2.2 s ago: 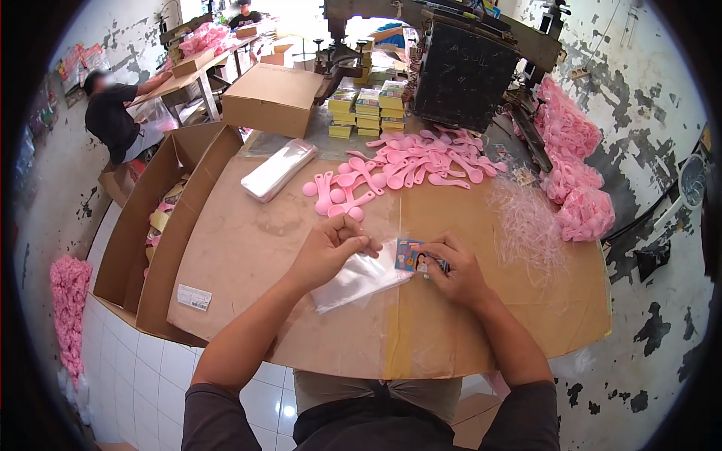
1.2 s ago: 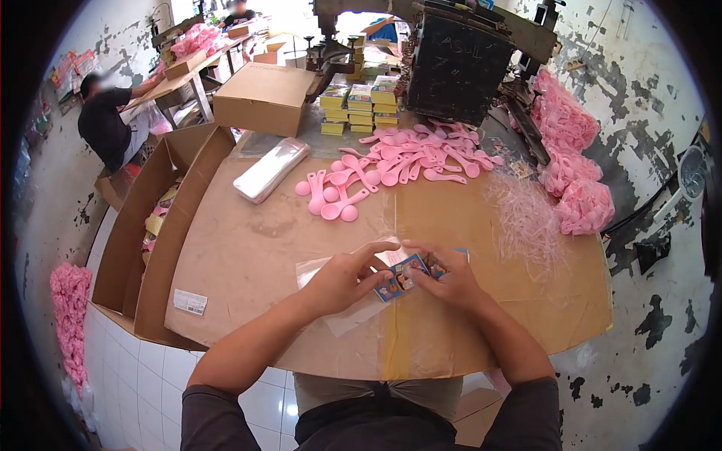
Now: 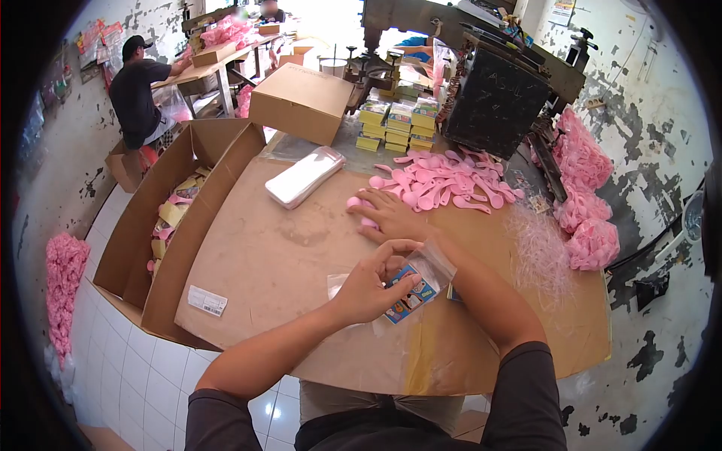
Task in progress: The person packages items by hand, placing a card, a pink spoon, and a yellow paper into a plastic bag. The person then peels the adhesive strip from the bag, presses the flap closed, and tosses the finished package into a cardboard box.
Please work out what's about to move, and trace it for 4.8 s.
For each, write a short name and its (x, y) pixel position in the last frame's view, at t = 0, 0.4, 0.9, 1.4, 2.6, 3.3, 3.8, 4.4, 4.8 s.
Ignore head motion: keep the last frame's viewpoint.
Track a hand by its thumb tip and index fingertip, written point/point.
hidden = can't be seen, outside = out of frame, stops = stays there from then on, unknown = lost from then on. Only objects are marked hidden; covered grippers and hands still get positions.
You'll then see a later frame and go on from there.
blue picture card with yellow back: (406, 293) (405, 292) (397, 283) (404, 290) (427, 299) (417, 307) (410, 318) (415, 324) (416, 308)
clear plastic bag: (411, 289) (403, 293) (394, 286) (403, 289) (427, 297) (418, 301) (412, 312) (415, 320) (420, 301)
pink plastic spoon: hidden (441, 230) (444, 235) (448, 252) (420, 301) (400, 323) (388, 336) (391, 343) (405, 331)
small bunch of pink spoons: (368, 212) (419, 214) stops
thin clear adhesive backing strip: hidden hidden hidden hidden hidden (434, 258) (435, 264) (436, 270) (562, 239)
left hand: (416, 280)/(418, 246) (413, 277)/(420, 261) (402, 258)/(406, 249) (413, 267)/(414, 252) (415, 266)/(424, 246) (418, 276)/(426, 257) (420, 288)/(426, 265) (420, 293)/(429, 266) (420, 277)/(424, 250)
right hand: (362, 234)/(353, 209) (440, 221)/(434, 208) (450, 245)/(449, 231) (441, 244)/(440, 234) (450, 273)/(446, 266) (442, 265)/(445, 253) (489, 234)/(490, 234) (440, 276)/(448, 267) (561, 236)/(563, 225)

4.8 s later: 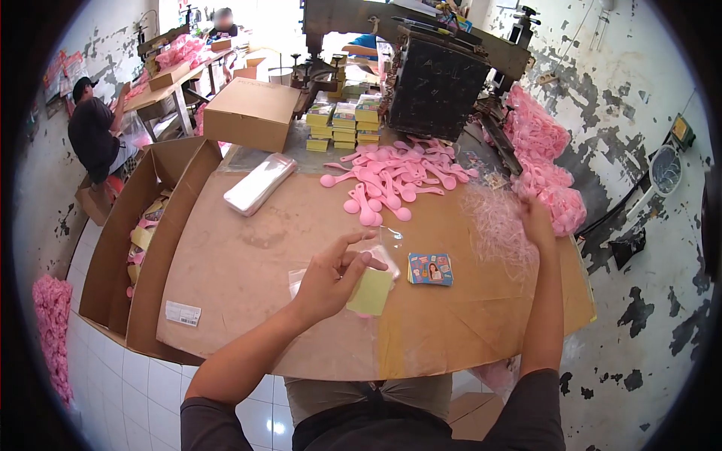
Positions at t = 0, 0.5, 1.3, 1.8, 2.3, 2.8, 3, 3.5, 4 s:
blue picture card with yellow back: (370, 290) (373, 287) (383, 283) (385, 283) (380, 261) (155, 183) hidden hidden hidden
clear plastic bag: (372, 282) (374, 278) (383, 283) (385, 282) (380, 261) (155, 183) hidden hidden hidden
pink plastic spoon: (363, 313) (371, 312) (382, 308) (385, 310) hidden hidden hidden hidden hidden
blue picture card with yellow back: (430, 268) hidden hidden hidden hidden (429, 269) (429, 269) (421, 251) (387, 243)
left hand: (369, 259)/(371, 234) (365, 253)/(371, 238) (366, 261)/(376, 250) (370, 262)/(378, 256) (369, 259)/(373, 245) (279, 193)/(282, 182) (353, 266)/(347, 245) (356, 270)/(354, 254) (352, 255)/(347, 244)
right hand: (517, 206)/(518, 195) (387, 268)/(378, 249) (402, 258)/(394, 254) (401, 261)/(393, 255) (401, 267)/(390, 249) (436, 269)/(434, 250) (436, 272)/(433, 257) (430, 246)/(428, 237) (400, 249)/(401, 226)

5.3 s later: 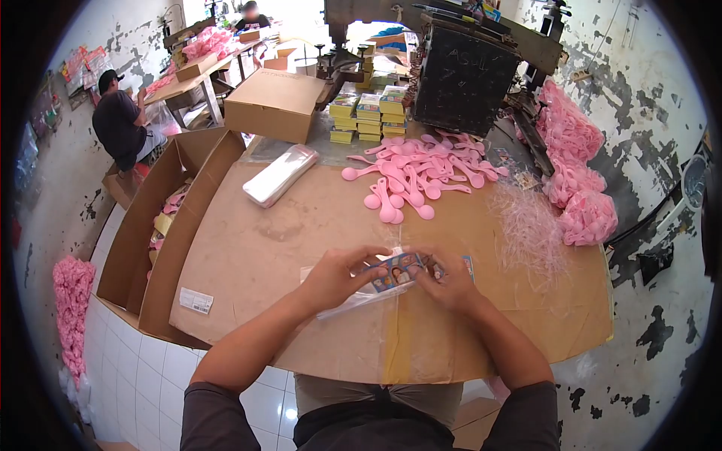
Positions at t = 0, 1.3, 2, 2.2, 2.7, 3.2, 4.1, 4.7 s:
blue picture card with yellow back: (397, 271) (367, 279) (374, 288) (366, 293) (354, 296) (357, 293) (363, 287) (368, 291)
pink plastic spoon: hidden (436, 191) (359, 292) (352, 298) (343, 303) hidden hidden hidden
thin clear adhesive backing strip: hidden hidden hidden hidden hidden hidden (374, 233) (431, 207)
left hand: (382, 272)/(386, 250) (376, 258)/(382, 242) (376, 255)/(386, 244) (378, 260)/(391, 247) (370, 260)/(387, 259) (371, 269)/(383, 239) (368, 256)/(378, 234) (377, 268)/(382, 231)
right hand: (414, 270)/(409, 254) (434, 207)/(439, 177) (399, 255)/(392, 226) (401, 256)/(385, 237) (389, 262)/(380, 254) (402, 241)/(386, 214) (386, 237)/(384, 224) (431, 209)/(437, 200)

